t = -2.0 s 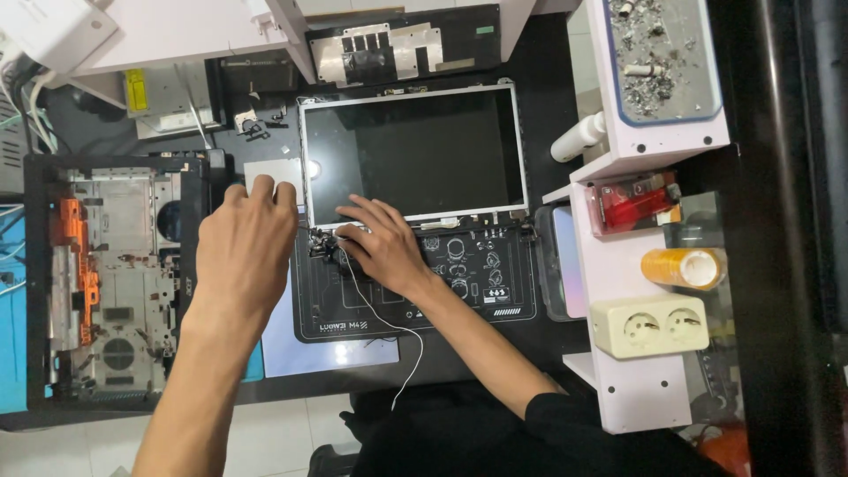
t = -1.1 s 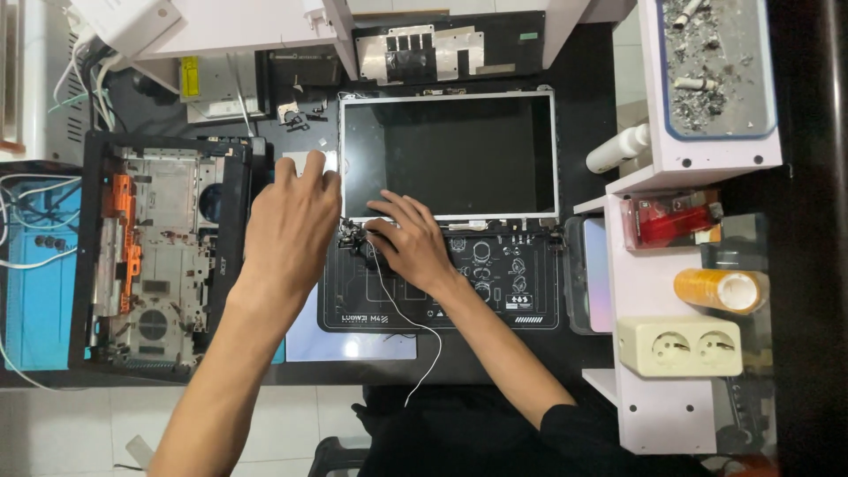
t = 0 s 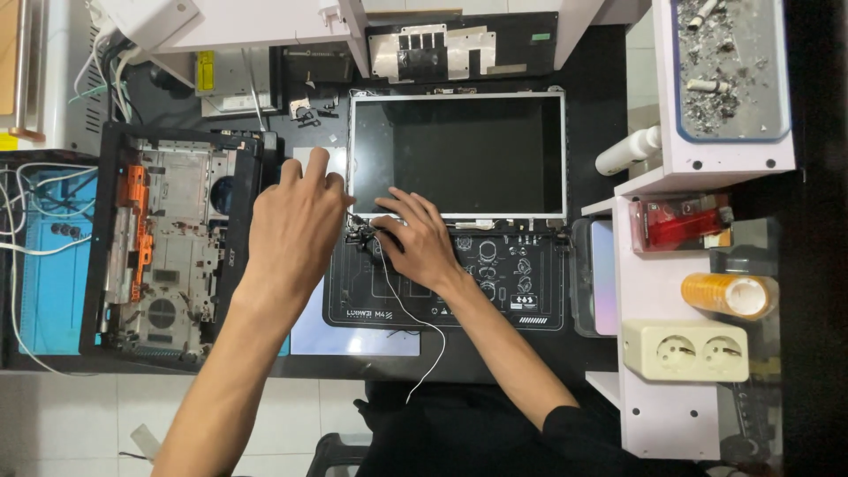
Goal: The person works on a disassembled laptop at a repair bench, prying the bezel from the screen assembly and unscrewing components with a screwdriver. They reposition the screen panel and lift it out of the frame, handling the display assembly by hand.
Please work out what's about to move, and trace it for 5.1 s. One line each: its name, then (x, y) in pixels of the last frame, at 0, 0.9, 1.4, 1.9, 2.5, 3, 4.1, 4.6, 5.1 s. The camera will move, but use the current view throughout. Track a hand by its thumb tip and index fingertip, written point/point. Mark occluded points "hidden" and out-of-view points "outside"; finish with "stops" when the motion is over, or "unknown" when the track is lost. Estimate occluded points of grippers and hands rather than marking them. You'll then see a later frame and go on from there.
thin black-handled screwdriver: (348, 212) (319, 217) (316, 217) (313, 213) (307, 212) (316, 214) (317, 213) (324, 217) (339, 218)
left hand: (333, 202)/(323, 192) (311, 214)/(293, 215) (308, 213)/(291, 214) (302, 209)/(286, 211) (298, 209)/(287, 205) (299, 212)/(306, 203) (307, 215)/(306, 203) (302, 216)/(313, 207) (313, 199)/(319, 199)

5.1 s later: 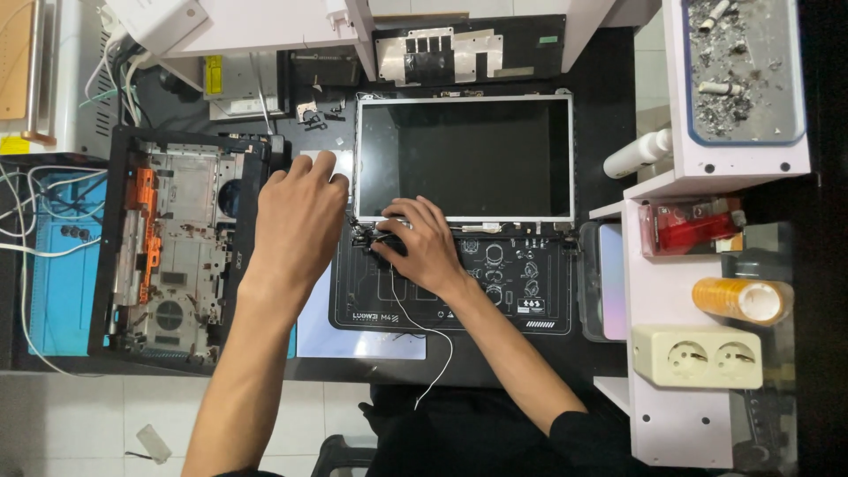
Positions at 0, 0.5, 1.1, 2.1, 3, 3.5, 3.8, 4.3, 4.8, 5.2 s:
thin black-handled screwdriver: (348, 219) (351, 217) (354, 215) (354, 223) (352, 216) (333, 223) (316, 225) (391, 262) (431, 261) (448, 285)
left hand: (323, 200)/(329, 199) (323, 210)/(330, 200) (350, 205)/(335, 202) (341, 215)/(334, 207) (346, 216)/(332, 208) (328, 222)/(310, 217) (306, 226)/(290, 233) (380, 269)/(387, 279) (418, 266)/(424, 288) (429, 289)/(430, 301)
right hand: (376, 247)/(383, 229) (372, 251)/(384, 229) (378, 249)/(392, 229) (378, 250)/(390, 232) (384, 251)/(396, 229) (381, 251)/(390, 235) (385, 243)/(395, 225) (473, 208)/(439, 196) (489, 205)/(455, 201) (523, 243)/(499, 238)

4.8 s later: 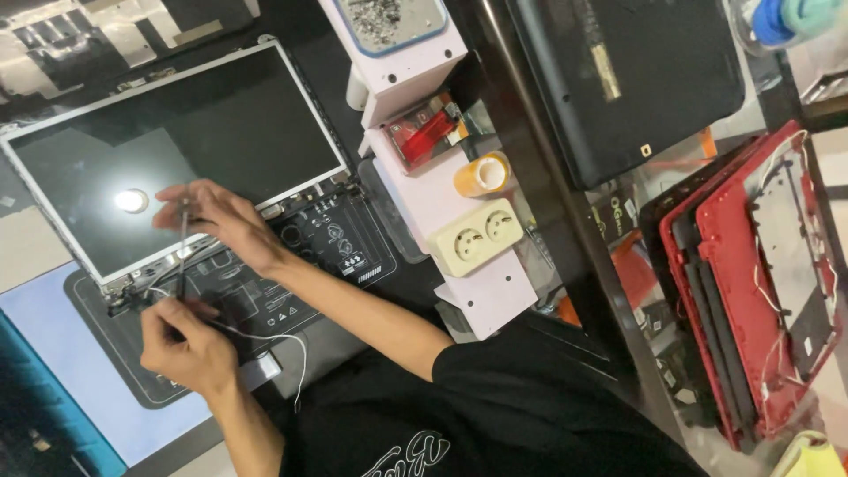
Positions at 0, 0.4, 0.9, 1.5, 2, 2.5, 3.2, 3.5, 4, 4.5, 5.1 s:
thin black-handled screwdriver: (180, 281) (218, 293) (235, 304) (228, 303) (224, 305) (255, 296) (235, 309) (197, 302) (217, 237) (274, 196) (284, 189)
left hand: (163, 296)/(194, 311) (195, 311)/(211, 320) (212, 310)/(229, 327) (209, 310)/(212, 314) (209, 318)/(205, 315) (242, 301)/(235, 301) (225, 312)/(218, 311) (182, 312)/(183, 311) (213, 243)/(206, 233) (280, 197)/(263, 198) (291, 189)/(276, 191)
right hand: (205, 190)/(167, 203) (262, 212)/(236, 219) (294, 232)/(282, 229) (316, 240)/(304, 238) (323, 232)/(311, 229) (306, 253)/(295, 241) (304, 255)/(289, 245) (312, 232)/(310, 216) (327, 213)/(333, 187) (335, 203)/(337, 183) (334, 207)/(348, 174)

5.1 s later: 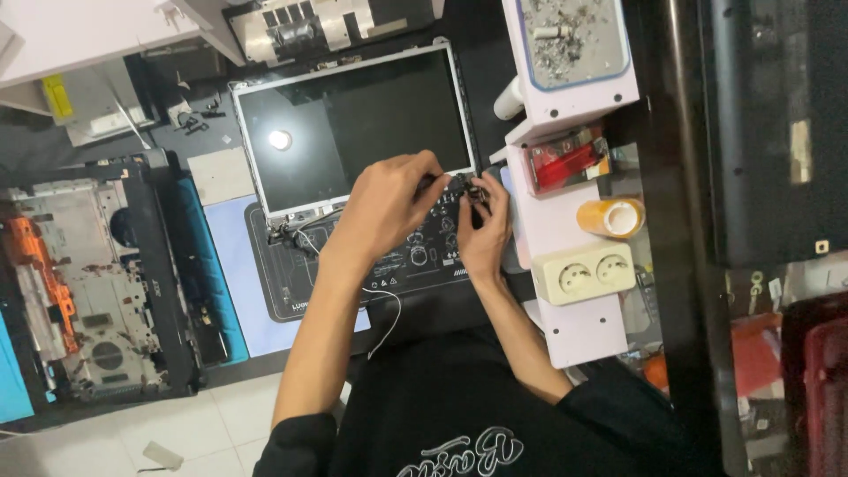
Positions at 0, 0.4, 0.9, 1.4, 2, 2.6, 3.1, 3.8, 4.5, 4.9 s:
thin black-handled screwdriver: (437, 179) (441, 179) (448, 178) (459, 179) hidden hidden hidden hidden hidden hidden
left hand: (444, 180)/(430, 179) (450, 178)/(437, 173) (453, 179)/(440, 174) (457, 178)/(443, 175) (480, 184)/(486, 169) (481, 162)/(478, 166) (482, 169)/(483, 166) (481, 172)/(482, 165) (475, 155)/(474, 141) (473, 164)/(473, 155)
right hand: (464, 200)/(486, 173) (464, 202)/(482, 175) (463, 202)/(482, 175) (463, 202)/(480, 176) (457, 205)/(481, 178) (465, 208)/(480, 184) (460, 203)/(474, 182) (452, 208)/(473, 181) stops

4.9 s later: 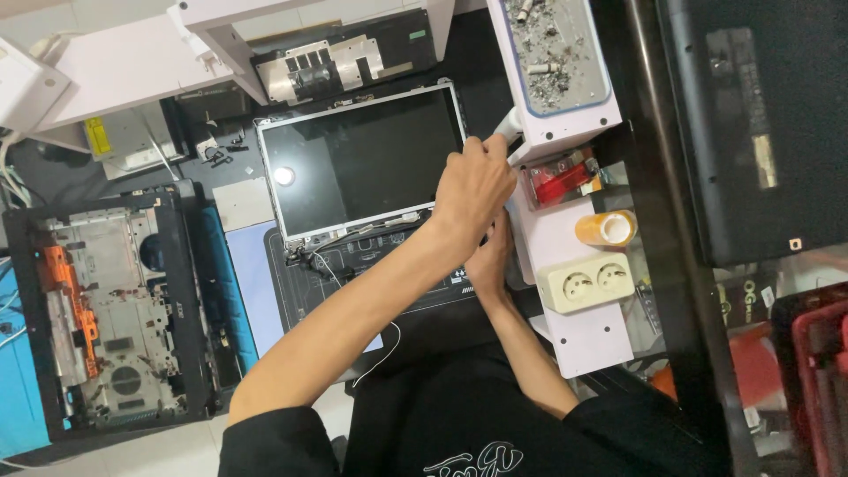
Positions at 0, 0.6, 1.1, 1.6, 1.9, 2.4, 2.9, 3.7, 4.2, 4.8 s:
thin black-handled screwdriver: hidden hidden hidden hidden (423, 197) (403, 237) (430, 230) (429, 235) (423, 237) (405, 245)
left hand: (483, 181)/(482, 173) (483, 178)/(480, 168) (484, 176)/(485, 168) (467, 180)/(463, 180) (413, 191)/(400, 192) (393, 244)/(391, 239) (424, 239)/(419, 235) (420, 239)/(420, 239) (410, 239)/(413, 241) (393, 256)/(388, 248)
right hand: (459, 224)/(482, 198) (465, 223)/(485, 198) (467, 221)/(486, 198) (466, 224)/(479, 203) (464, 221)/(481, 199) (476, 220)/(490, 200) (476, 222)/(492, 198) (475, 223)/(494, 197) (478, 220)/(492, 202) (462, 237)/(463, 228)

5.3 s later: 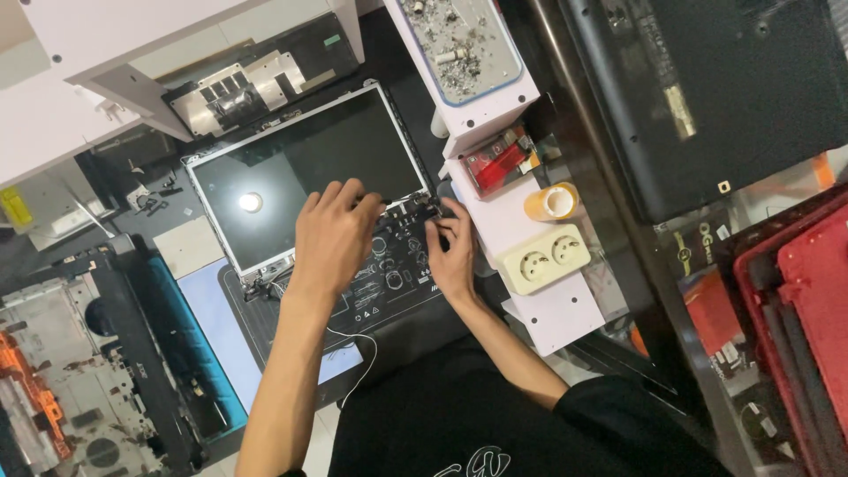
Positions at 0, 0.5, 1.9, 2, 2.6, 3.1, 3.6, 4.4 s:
thin black-handled screwdriver: (387, 205) (421, 198) hidden hidden hidden hidden hidden hidden
left hand: (378, 211)/(374, 205) (398, 202)/(403, 195) (428, 190)/(427, 186) (428, 191)/(427, 186) (432, 192)/(430, 181) (425, 188)/(421, 173) (435, 177)/(431, 171) (428, 176)/(427, 160)

